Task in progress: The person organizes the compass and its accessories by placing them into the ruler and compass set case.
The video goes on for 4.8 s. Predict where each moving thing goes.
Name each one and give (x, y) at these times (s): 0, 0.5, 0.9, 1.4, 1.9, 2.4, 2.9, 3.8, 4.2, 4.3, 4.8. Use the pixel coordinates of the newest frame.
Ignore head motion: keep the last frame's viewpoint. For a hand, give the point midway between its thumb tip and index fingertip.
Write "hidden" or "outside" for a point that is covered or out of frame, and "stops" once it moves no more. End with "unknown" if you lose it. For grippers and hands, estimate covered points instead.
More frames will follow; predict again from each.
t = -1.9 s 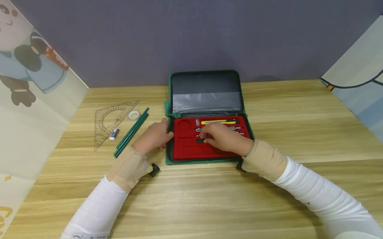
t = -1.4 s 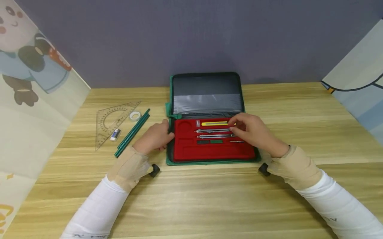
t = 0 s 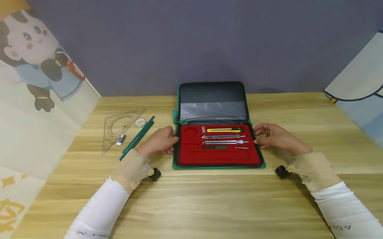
small white tape roll: (140, 122) (140, 122) (141, 122) (141, 122) (142, 124) (153, 126) (170, 128) (191, 132) stops
left hand: (178, 138) (157, 126) (141, 120) (143, 121) (145, 124) (157, 124) (174, 128) (196, 132) stops

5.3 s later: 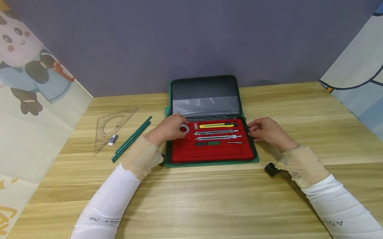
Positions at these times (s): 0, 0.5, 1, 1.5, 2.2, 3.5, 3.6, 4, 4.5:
white eraser with blue sleeve: (113, 139) (113, 139) (113, 139) (113, 140) (113, 141) (129, 132) (134, 132) (152, 136) (171, 139)
left hand: (188, 129) (188, 129) (183, 128) (152, 126) (114, 137) (132, 134) (136, 133) (154, 137) (173, 141)

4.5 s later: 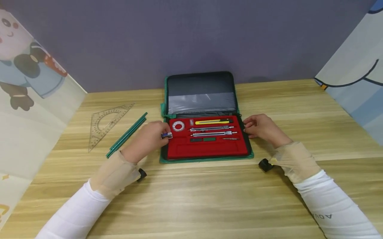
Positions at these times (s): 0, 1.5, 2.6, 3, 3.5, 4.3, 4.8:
white eraser with blue sleeve: (166, 135) (183, 139) (180, 141) stops
green pencil: hidden hidden hidden (130, 136) (130, 137) (140, 134) (157, 138)
left hand: (168, 137) (183, 140) (137, 134) (127, 139) (128, 140) (140, 136) (157, 141)

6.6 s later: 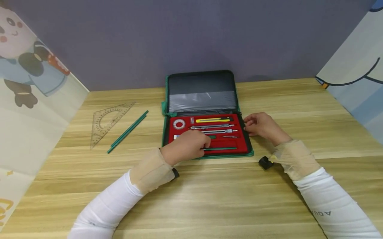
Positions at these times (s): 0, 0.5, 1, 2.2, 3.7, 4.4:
green pencil: (127, 135) (127, 135) (127, 135) (128, 133) (141, 132) (175, 141)
left hand: (202, 149) (204, 151) (189, 142) (127, 134) (141, 133) (173, 143)

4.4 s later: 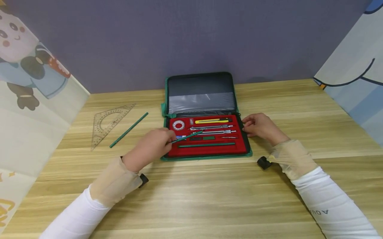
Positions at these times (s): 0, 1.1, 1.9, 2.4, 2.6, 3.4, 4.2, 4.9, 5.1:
green pencil: (175, 141) (203, 150) (206, 150) stops
left hand: (172, 144) (203, 149) (206, 150) (205, 149) (201, 149) (157, 136) (128, 129) (130, 133) (134, 131)

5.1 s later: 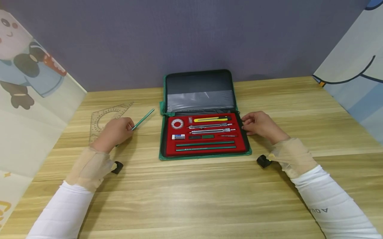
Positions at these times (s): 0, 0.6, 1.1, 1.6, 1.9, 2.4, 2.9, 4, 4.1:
green pencil: (133, 129) (150, 129) (166, 131) (177, 134) (184, 139) (194, 144) (202, 145) (205, 142) (205, 142)
left hand: (132, 130) (149, 130) (165, 132) (176, 136) (184, 140) (191, 145) (198, 146) (200, 145) (197, 144)

